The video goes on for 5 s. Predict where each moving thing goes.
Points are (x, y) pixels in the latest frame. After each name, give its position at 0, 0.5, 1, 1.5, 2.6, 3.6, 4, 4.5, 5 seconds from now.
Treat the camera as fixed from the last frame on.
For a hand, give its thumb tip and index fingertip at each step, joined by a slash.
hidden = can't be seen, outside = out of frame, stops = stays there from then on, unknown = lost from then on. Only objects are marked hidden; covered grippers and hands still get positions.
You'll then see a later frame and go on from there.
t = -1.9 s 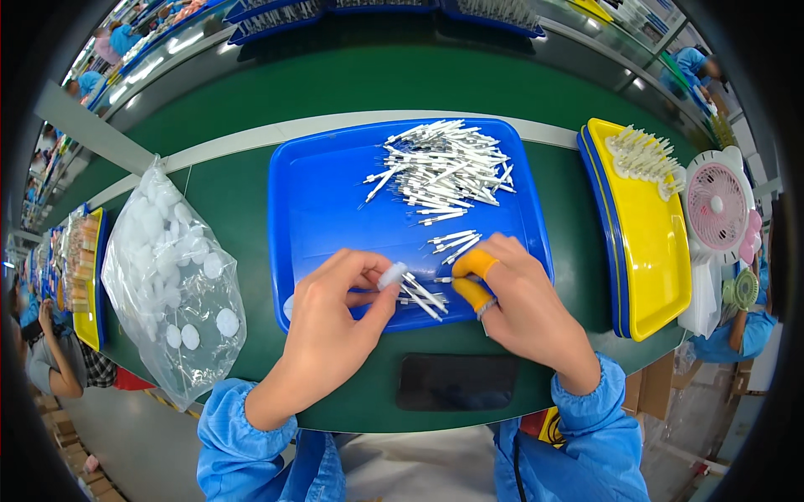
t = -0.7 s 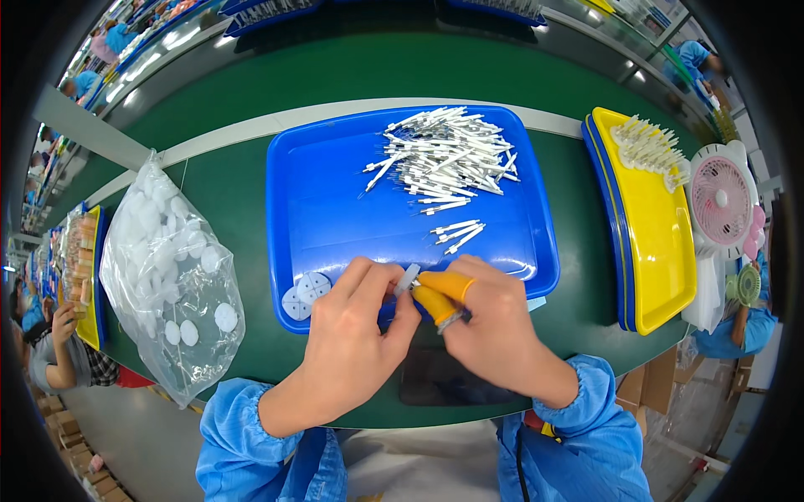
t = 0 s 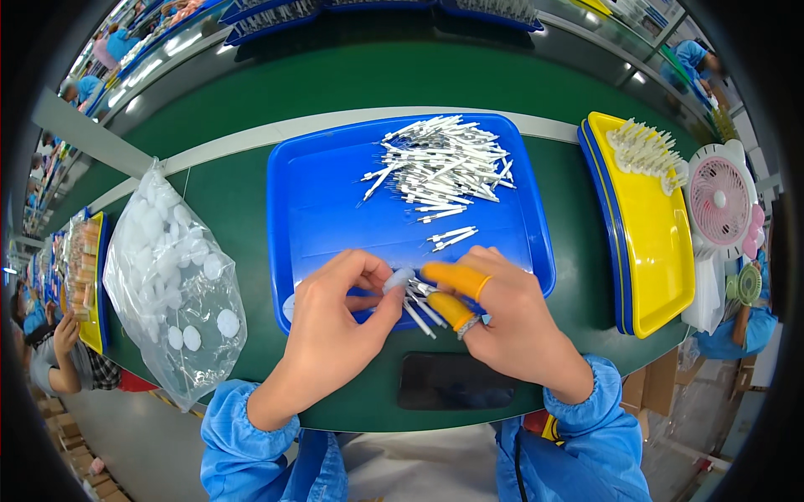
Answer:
white perforated plastic disc: (398, 280) (401, 279) (401, 287) (404, 273) (411, 285) (422, 298) stops
left hand: (393, 291)/(389, 278) (395, 292)/(391, 282) (399, 303)/(393, 288) (406, 301)/(395, 249) (406, 314)/(397, 250) (416, 327)/(414, 262) stops
right hand: (459, 316)/(436, 289) (455, 311)/(432, 280) (444, 319)/(419, 293) (459, 312)/(434, 273) (469, 329)/(438, 288) (462, 335)/(426, 301) (473, 323)/(434, 287) (468, 342)/(429, 298) (464, 341)/(421, 305)

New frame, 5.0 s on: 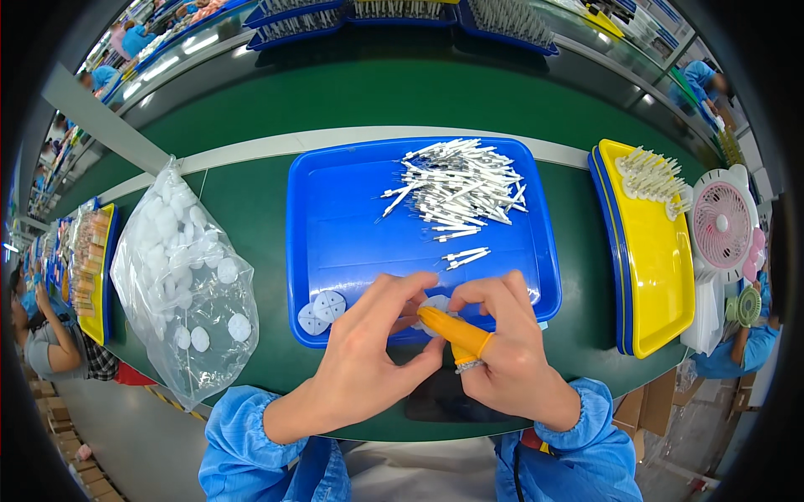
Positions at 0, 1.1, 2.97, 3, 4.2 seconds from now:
white perforated plastic disc: (436, 314) (495, 306) hidden hidden hidden
white perforated plastic disc: (313, 319) (313, 319) (383, 277) (388, 280) (416, 305)
white pin with wire tip: hidden hidden (464, 285) (465, 284) (422, 309)
left hand: (428, 342)/(433, 278) (433, 344)/(428, 278) (382, 284)/(379, 270) (386, 286)/(383, 273) (413, 321)/(410, 306)
right hand: (472, 356)/(434, 320) (524, 314)/(528, 294) (481, 301)/(468, 282) (481, 302)/(467, 281) (447, 343)/(433, 319)

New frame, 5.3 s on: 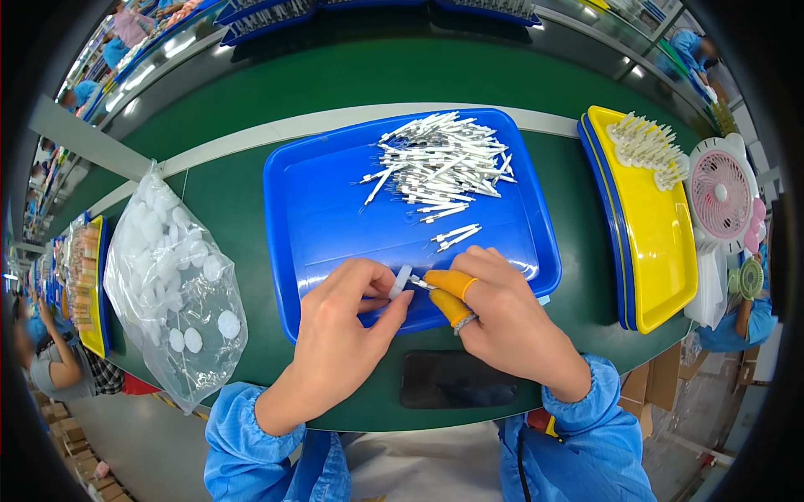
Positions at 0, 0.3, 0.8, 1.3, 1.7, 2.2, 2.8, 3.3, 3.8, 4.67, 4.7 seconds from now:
white pin with wire tip: (459, 238) (459, 238) (447, 245) (419, 294) (421, 284) (412, 295) hidden hidden hidden hidden hidden
white pin with wire tip: (455, 232) (455, 232) (455, 232) (455, 232) (455, 232) (455, 232) (424, 270) (421, 290) (417, 278) hidden hidden
left hand: (400, 295)/(392, 282) (401, 300)/(393, 287) (384, 285)/(386, 272) (394, 295)/(396, 282) (398, 294)/(391, 284) (403, 306)/(397, 290) (391, 286)/(389, 275) (391, 282)/(387, 275) (390, 289)/(387, 277) (405, 296)/(395, 268) (407, 293)/(395, 263)
right hand: (461, 320)/(432, 283) (447, 332)/(429, 306) (476, 264)/(471, 249) (462, 326)/(425, 293) (469, 309)/(432, 281) (443, 318)/(418, 294) (466, 298)/(439, 268) (463, 326)/(433, 290) (461, 319)/(438, 286) (444, 320)/(422, 286) (445, 323)/(426, 285)

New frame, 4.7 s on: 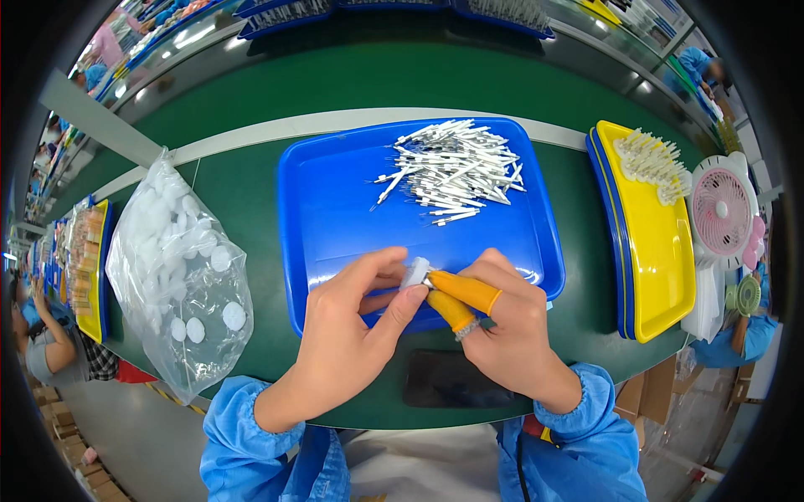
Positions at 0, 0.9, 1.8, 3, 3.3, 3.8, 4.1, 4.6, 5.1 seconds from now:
white perforated plastic disc: (415, 275) (415, 282) (426, 295) (428, 298) (430, 298) (441, 308) (579, 249) (659, 189) hidden
white perforated plastic disc: (337, 296) (337, 296) (337, 296) (337, 296) (337, 296) (337, 296) (337, 296) (341, 307) (367, 266)
left hand: (417, 292)/(407, 263) (412, 311)/(410, 252) (426, 319)/(426, 258) (426, 325)/(427, 261) (425, 326)/(426, 261) (443, 343)/(436, 262) (365, 297)/(353, 255) (357, 302)/(334, 295) (369, 267)/(361, 266)
right hand: (452, 324)/(437, 285) (472, 319)/(431, 296) (477, 335)/(448, 296) (475, 341)/(438, 299) (479, 345)/(451, 310) (457, 331)/(458, 299) (595, 253)/(598, 237) (668, 186)/(672, 182) (456, 234)/(449, 219)

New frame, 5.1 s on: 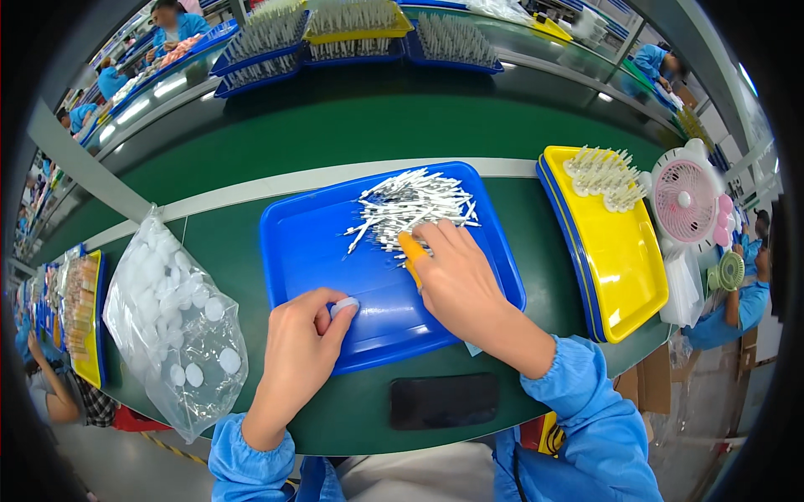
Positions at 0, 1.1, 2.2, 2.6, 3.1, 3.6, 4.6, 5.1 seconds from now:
white perforated plastic disc: (344, 307) (380, 314) (382, 322) (376, 310) (376, 312) (377, 315) (373, 312) (379, 317)
white pin with wire tip: hidden (396, 325) (394, 327) (400, 326) (405, 341) hidden hidden hidden
white pin with wire tip: hidden (450, 247) (450, 247) (450, 247) (450, 247) (450, 247) (458, 257) (395, 324)
left hand: (346, 308)/(339, 308) (378, 323)/(382, 311) (383, 334)/(378, 320) (372, 321)/(371, 309) (373, 322)/(376, 307) (380, 326)/(370, 315) (373, 321)/(371, 313) (377, 326)/(379, 315)
right hand: (422, 272)/(414, 259) (421, 347)/(402, 323) (423, 356)/(404, 330) (427, 316)/(417, 297) (427, 349)/(399, 322) (424, 343)/(402, 319) (479, 267)/(470, 255) (438, 354)/(407, 327)

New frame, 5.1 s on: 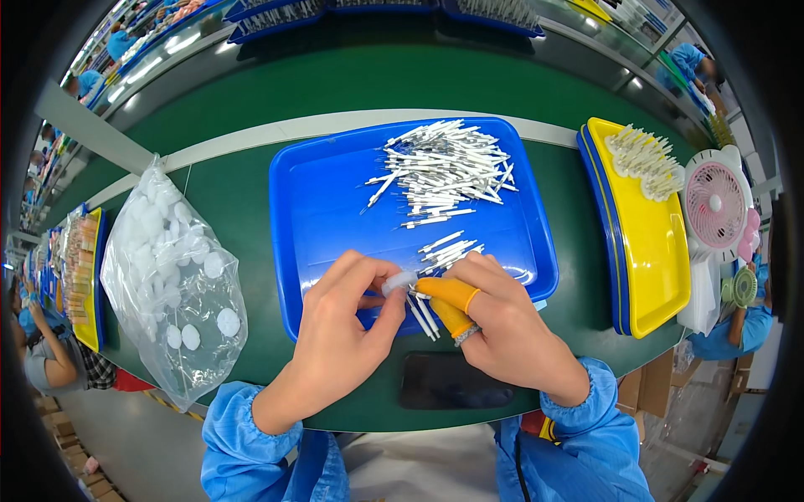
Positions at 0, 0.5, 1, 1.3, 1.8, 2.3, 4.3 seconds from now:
white perforated plastic disc: (400, 282) (403, 282) (405, 290) (382, 268) (385, 269) (399, 278) (402, 274)
left hand: (395, 292)/(398, 280) (402, 295)/(394, 283) (403, 307)/(401, 287) (381, 278)/(380, 265) (385, 280)/(376, 270) (393, 290)/(395, 279) (401, 304)/(398, 244)
right hand: (460, 329)/(429, 296) (451, 319)/(430, 288) (436, 318)/(416, 296) (483, 283)/(470, 265) (480, 290)/(468, 276) (461, 314)/(432, 285) (463, 335)/(439, 295)

